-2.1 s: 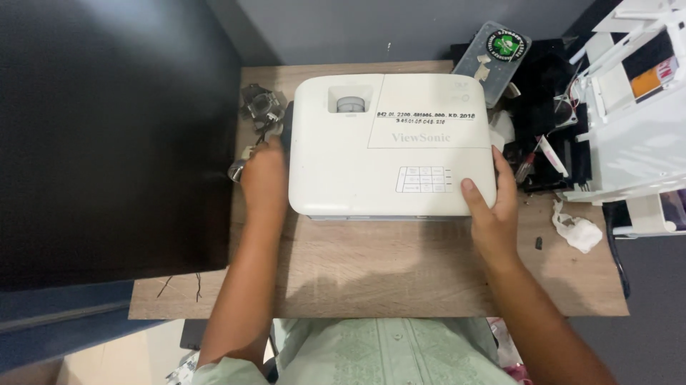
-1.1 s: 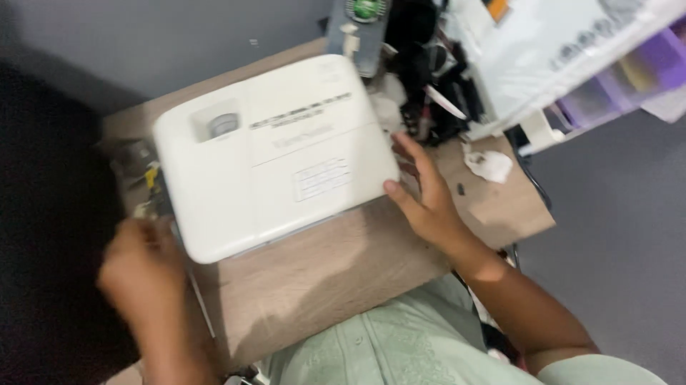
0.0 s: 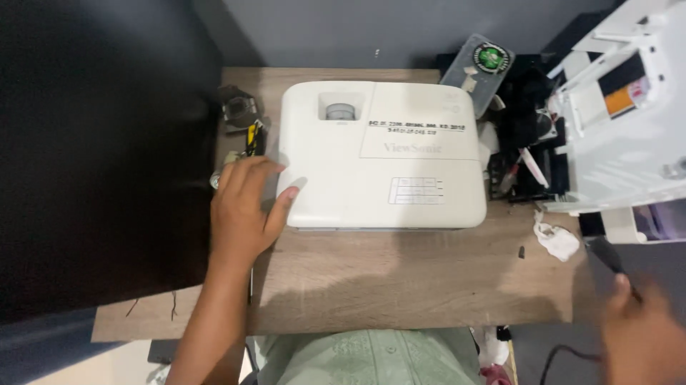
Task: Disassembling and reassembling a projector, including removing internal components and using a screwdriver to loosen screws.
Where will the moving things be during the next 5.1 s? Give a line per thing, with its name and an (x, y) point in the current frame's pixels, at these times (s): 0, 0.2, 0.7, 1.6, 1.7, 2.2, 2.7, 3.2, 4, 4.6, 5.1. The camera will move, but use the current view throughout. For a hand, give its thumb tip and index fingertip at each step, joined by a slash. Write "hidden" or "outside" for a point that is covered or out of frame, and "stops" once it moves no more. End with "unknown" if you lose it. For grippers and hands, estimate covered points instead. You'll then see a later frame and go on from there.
black power cord: (608, 257) (633, 266) (362, 253) (314, 263) (318, 264) (326, 247) (323, 242) (325, 246) (325, 243) stops
left hand: (292, 186)/(282, 168) (300, 189)/(288, 159) (310, 253)/(314, 260) (328, 279)/(327, 251) (327, 280)/(315, 252) (327, 260)/(333, 259) (325, 257)/(329, 259) (327, 257)/(331, 260) (326, 252)/(331, 262) (326, 249)/(328, 257) (327, 248)/(330, 252)
right hand: (625, 286)/(629, 290) (632, 299)/(636, 302) (369, 281)/(363, 286) (335, 307)/(331, 301) (333, 309)/(329, 304) (382, 198)/(377, 190) (359, 104)/(373, 79) (350, 94)/(365, 81) (356, 90)/(365, 81) (366, 89)/(363, 85) (365, 88)/(363, 84)

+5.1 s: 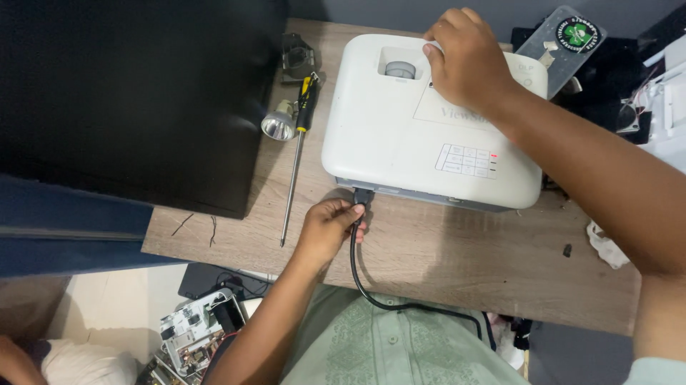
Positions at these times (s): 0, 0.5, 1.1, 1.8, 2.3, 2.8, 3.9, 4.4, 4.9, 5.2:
black power cord: (361, 199) (362, 197) (361, 197) (360, 197) (359, 197) (359, 198) (347, 212) (385, 154) (342, 200) (351, 210)
white projector lamp cover with writing: (453, 112) (453, 112) (453, 112) (453, 112) (453, 112) (453, 112) (453, 112) (477, 102) (471, 95) (468, 100)
left hand: (361, 208)/(363, 212) (362, 208)/(360, 213) (362, 207)/(361, 214) (361, 207)/(356, 216) (362, 209)/(359, 219) (364, 211)/(351, 212) (356, 230)/(339, 229) (389, 171)/(382, 161) (343, 219)/(327, 231) (349, 228)/(336, 231)
right hand: (430, 45)/(429, 41) (431, 47)/(430, 42) (429, 47)/(428, 41) (431, 48)/(430, 40) (425, 45)/(431, 39) (420, 41)/(430, 41) (429, 39)/(441, 26) (455, 77)/(483, 38) stops

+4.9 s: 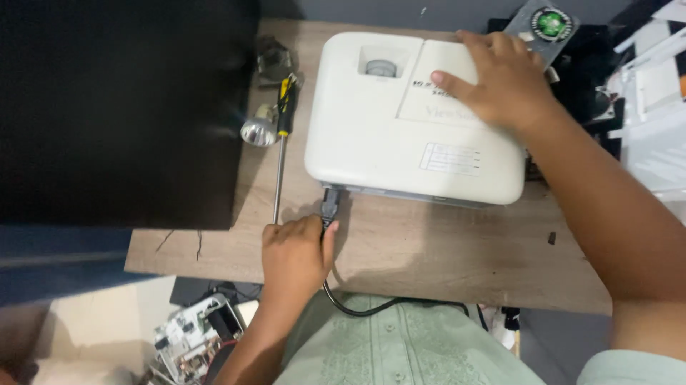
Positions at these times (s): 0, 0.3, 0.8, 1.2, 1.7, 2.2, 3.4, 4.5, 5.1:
black power cord: (330, 205) (340, 214) (324, 154) (319, 138) (334, 213) (342, 209) stops
white projector lamp cover with writing: (453, 94) (451, 99) (464, 89) (465, 89) (433, 111) (433, 111) (433, 111) (433, 111) (423, 102)
left hand: (333, 225)/(317, 238) (340, 233)/(326, 237) (333, 177)/(336, 178) (326, 161)/(325, 129) (335, 231)/(320, 234) (345, 228)/(329, 236) (348, 218)/(334, 224) stops
right hand: (436, 76)/(462, 33) (437, 77)/(463, 36) (568, 28)/(517, 9) (525, 38)/(477, 25) (383, 65)/(390, 24) (380, 29)/(404, 46) (387, 34)/(411, 47) (366, 28)/(376, 35) (333, 34)/(338, 39)

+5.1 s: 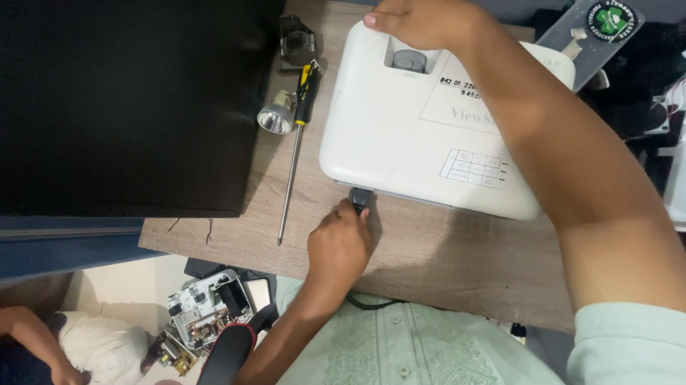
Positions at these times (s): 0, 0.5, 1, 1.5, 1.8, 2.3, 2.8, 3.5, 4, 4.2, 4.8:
white projector lamp cover with writing: (461, 101) (462, 100) (460, 103) (463, 97) (463, 97) (503, 87) stops
left hand: (365, 212)/(351, 214) (366, 212)/(351, 218) (364, 209)/(348, 212) (367, 209)/(349, 210) (370, 211)/(351, 213) (370, 210)/(346, 200) (343, 330)/(327, 324) (416, 282)/(405, 267) (390, 122)/(376, 104) (437, 116)/(435, 79) (375, 209)/(348, 209)
right hand: (367, 15)/(371, 20) (370, 16)/(374, 20) (373, 16)/(380, 16) (372, 18)/(379, 36) (369, 21)/(377, 34) (453, 34)/outside (459, 219)/(475, 165) (509, 200)/(567, 133) (547, 165)/(580, 132) (575, 110)/(583, 96) (389, 210)/(401, 161)

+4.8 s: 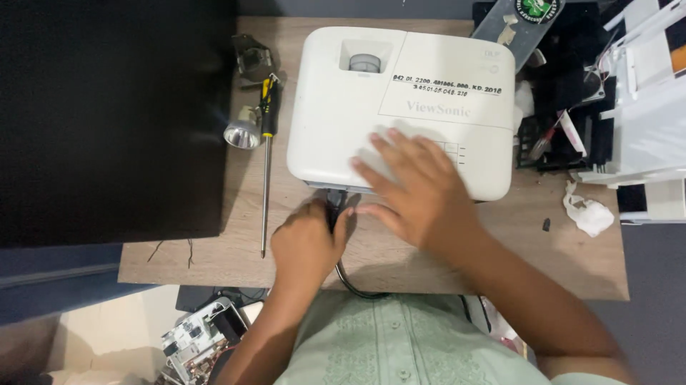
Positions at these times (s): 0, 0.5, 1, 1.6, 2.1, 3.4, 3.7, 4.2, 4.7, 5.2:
white ViewSonic projector: (401, 119) (401, 119) (401, 119) (398, 118) (406, 124) (416, 222) (415, 221) (413, 223) (404, 229) (410, 224)
black power cord: (336, 204) (338, 208) (399, 235) (515, 162) (537, 142) (572, 219) (565, 233) (557, 205) (516, 168) (521, 169)
white projector lamp cover with writing: (450, 80) (450, 80) (450, 80) (443, 79) (445, 78) (458, 166) (457, 171) (445, 175) (436, 179) (442, 174)
small orange-handled brush: hidden hidden hidden hidden hidden (445, 83) (445, 83) (458, 95) (421, 68) (244, 119)
left hand: (347, 212)/(322, 216) (342, 220)/(326, 227) (408, 256)/(396, 250) (321, 93)/(288, 92) (330, 126)/(291, 116) (344, 267)/(310, 205) (339, 258)/(312, 194) (435, 86)/(457, 87) (393, 68)/(397, 59) (250, 135)/(233, 138)
right hand: (356, 210)/(358, 161) (344, 183)/(328, 158) (405, 275)/(401, 231) (509, 172)/(503, 205) (506, 153)/(506, 164) (549, 229)/(537, 228) (537, 239)/(529, 241) (544, 210)/(520, 234) (506, 182)/(498, 185) (520, 184)/(522, 195)

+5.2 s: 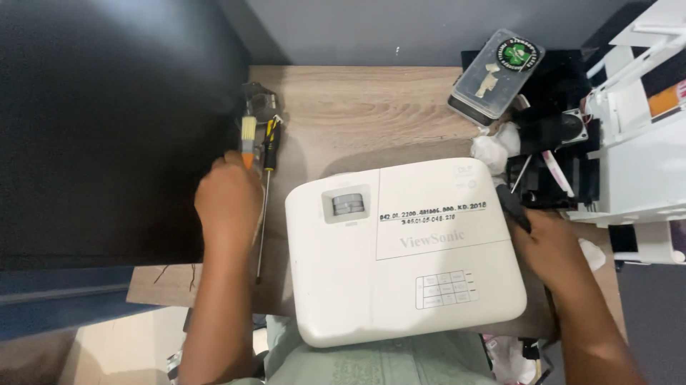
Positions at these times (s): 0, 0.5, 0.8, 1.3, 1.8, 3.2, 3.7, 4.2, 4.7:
white ViewSonic projector: (403, 256) (403, 257) (400, 260) (394, 197) (380, 149) (381, 161) stops
black power cord: (511, 206) (534, 225) (534, 243) (547, 197) (512, 113) (486, 85) (499, 93) (518, 56) (505, 103)
white projector lamp cover with writing: (437, 207) (439, 209) (439, 211) (436, 153) (414, 104) (424, 117) (427, 114) (425, 81) (327, 109)
small orange-handled brush: (248, 155) (231, 186) (235, 200) (235, 200) (235, 200) (235, 200) (235, 200) (235, 200) hidden
left hand: (253, 168)/(238, 171) (237, 206)/(231, 210) (295, 230)/(288, 209) (300, 159)/(292, 142) (300, 123)/(289, 116) (392, 179)/(371, 118) (360, 137)/(359, 102) (359, 130)/(372, 105) (268, 166)/(272, 154)
right hand: (509, 221)/(514, 232) (515, 230)/(507, 233) (510, 248)/(497, 240) (509, 193)/(500, 208) (476, 133)/(474, 135) (439, 116)/(469, 117) (458, 116)/(490, 118) (480, 63)/(486, 63) (481, 118)/(470, 130)

